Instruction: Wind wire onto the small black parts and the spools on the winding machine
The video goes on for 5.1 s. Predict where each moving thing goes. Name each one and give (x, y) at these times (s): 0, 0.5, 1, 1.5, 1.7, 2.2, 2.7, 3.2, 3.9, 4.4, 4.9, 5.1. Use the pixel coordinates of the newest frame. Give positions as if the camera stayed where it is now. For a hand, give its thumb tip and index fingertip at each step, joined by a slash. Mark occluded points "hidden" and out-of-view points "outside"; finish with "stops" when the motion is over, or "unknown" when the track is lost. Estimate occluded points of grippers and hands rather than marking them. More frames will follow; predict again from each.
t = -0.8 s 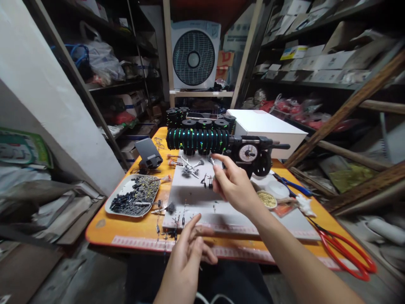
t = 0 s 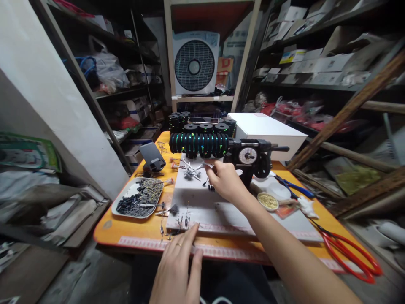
small black part on thin wire: (211, 187) (217, 208) (216, 255) (215, 257) (209, 243) (213, 230) (210, 253) (212, 254) (208, 250) (212, 246) (218, 249) (219, 241)
left hand: (201, 248)/(200, 225) (223, 210)/(229, 212) (212, 241)/(234, 266) (214, 234)/(228, 227) (206, 205)/(216, 201) (214, 208)/(222, 225) (211, 225)/(225, 235) (210, 239)/(226, 256) (210, 245)/(219, 265) (212, 246)/(225, 268) (211, 225)/(219, 230) (215, 209)/(223, 211)
right hand: (207, 167)/(204, 169) (215, 180)/(216, 199) (215, 184)/(221, 204) (214, 186)/(208, 201) (212, 188)/(202, 196) (215, 179)/(218, 197) (215, 177)/(224, 196) (219, 177)/(227, 196) (207, 244)/(210, 249) (213, 235)/(213, 243) (218, 242)/(222, 252) (219, 242)/(224, 253)

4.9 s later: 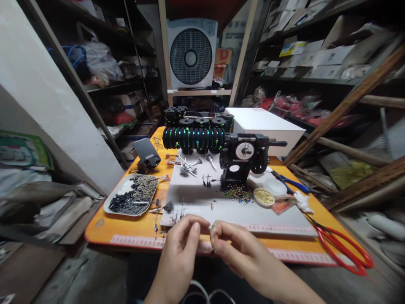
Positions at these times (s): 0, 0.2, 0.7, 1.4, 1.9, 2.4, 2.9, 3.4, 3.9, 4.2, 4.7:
small black part on thin wire: (211, 247) (213, 239) (208, 224) (205, 241) (203, 245) (201, 233) (206, 230) stops
small black part on thin wire: hidden hidden hidden hidden hidden hidden (206, 182) (219, 208) (211, 254) (213, 261) (216, 269)
left hand: (205, 223)/(213, 227) (209, 206)/(217, 208) (205, 201)/(212, 217) (206, 224)/(214, 243) (205, 228)/(216, 244) (202, 233)/(211, 237) (201, 249)/(192, 221) (224, 210)/(232, 211) (208, 243)/(220, 269) (208, 245)/(222, 275) (215, 248)/(232, 259)
right hand: (211, 240)/(216, 250) (213, 240)/(218, 250) (213, 224)/(215, 213) (204, 173)/(210, 190) (205, 173)/(207, 190) (211, 169)/(203, 171) (202, 164)/(202, 172) (219, 178)/(221, 198) (216, 182)/(223, 203) (217, 183)/(224, 204) (218, 182)/(217, 201)

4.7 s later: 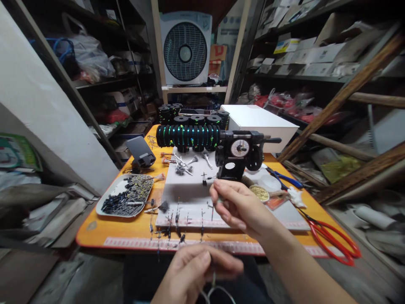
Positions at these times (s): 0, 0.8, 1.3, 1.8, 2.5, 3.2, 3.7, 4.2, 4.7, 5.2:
small black part on thin wire: (212, 269) (209, 248) (206, 260) (204, 261) (205, 265) (211, 199) (210, 249) (210, 258) (207, 245) (199, 228)
left hand: (211, 247)/(228, 257) (210, 211)/(219, 232) (208, 226)/(221, 246) (204, 239)/(215, 265) (206, 245)/(215, 273) (211, 209)/(214, 192) (212, 215)/(215, 232) (209, 231)/(219, 249) (207, 237)/(220, 250) (202, 234)/(218, 227)
right hand: (214, 181)/(213, 200) (211, 174)/(220, 194) (210, 175)/(220, 194) (210, 176)/(218, 196) (212, 175)/(219, 195) (213, 170)/(214, 195) (209, 173)/(217, 195) (210, 175)/(217, 195) (212, 175)/(215, 195) (214, 173)/(206, 173)

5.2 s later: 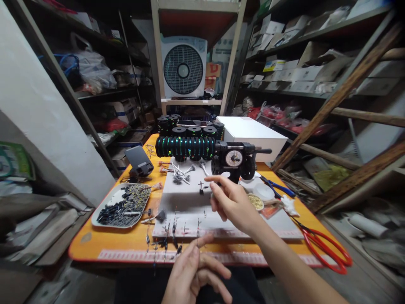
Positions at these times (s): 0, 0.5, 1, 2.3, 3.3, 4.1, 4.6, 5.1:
small black part on thin wire: (201, 191) (201, 192) (215, 215) (208, 258) (207, 255) (205, 266) hidden hidden
left hand: (198, 244)/(214, 236) (193, 259)/(188, 237) (218, 220)/(226, 238) (206, 230)/(218, 216) (208, 226)/(221, 252) (205, 252)/(222, 283) unknown
right hand: (209, 182)/(203, 182) (202, 174)/(201, 184) (215, 184)/(220, 206) (213, 192)/(202, 204) (208, 184)/(218, 204) (209, 186)/(218, 207) stops

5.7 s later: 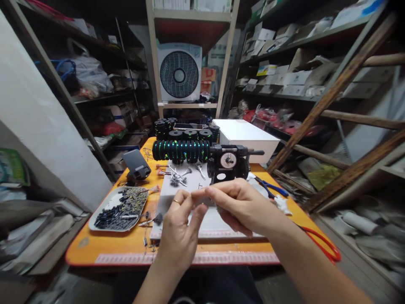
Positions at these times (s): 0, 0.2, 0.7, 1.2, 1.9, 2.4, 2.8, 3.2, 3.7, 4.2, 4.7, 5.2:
small black part on thin wire: hidden (205, 221) (207, 271) (208, 267) (190, 243) (190, 243) (190, 243) (190, 243) (190, 243) hidden hidden hidden
small black part on thin wire: (197, 192) (197, 192) (197, 192) (197, 192) (198, 193) (211, 211) (209, 258) (211, 264) (215, 278) (206, 243) (206, 255) (204, 267)
left hand: (206, 203)/(210, 190) (209, 199)/(212, 192) (206, 233)/(210, 250) (209, 245)/(215, 263) (193, 260)/(182, 228) (215, 218)/(225, 223) (207, 246)/(223, 269) (208, 254)/(224, 283) (211, 255)/(229, 267) (209, 207)/(219, 221) (206, 231)/(217, 250) (200, 243)/(213, 268)
right hand: (207, 189)/(191, 200) (208, 190)/(191, 199) (204, 185)/(208, 201) (205, 185)/(207, 202) (199, 173)/(198, 182) (212, 187)/(216, 209) (211, 190)/(218, 210) (211, 191)/(217, 210) (212, 193)/(208, 210) (209, 196)/(199, 203) (210, 181)/(220, 201) (212, 184)/(221, 202)

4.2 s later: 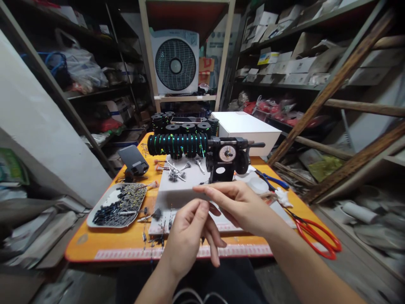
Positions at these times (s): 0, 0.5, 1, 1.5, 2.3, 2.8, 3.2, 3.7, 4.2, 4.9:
small black part on thin wire: (203, 239) (204, 251) (202, 263) (204, 264) (203, 197) (212, 197) (203, 250) (208, 255) (199, 263) (204, 234)
left hand: (207, 202)/(217, 216) (204, 226)/(216, 245) (199, 238)/(211, 263) (203, 244)/(214, 269) (203, 197)/(209, 187) (216, 204)/(220, 213) (207, 220)/(207, 236) (206, 228)/(211, 241) (196, 241)/(205, 254) (205, 225)/(207, 232)
right hand: (205, 191)/(196, 199) (207, 175)/(219, 196) (209, 178)/(219, 197) (211, 177)/(220, 198) (211, 181)/(194, 192) (212, 180)/(201, 191) (206, 177)/(215, 197) (208, 177)/(214, 197) (210, 188)/(212, 205) (206, 200)/(205, 224)

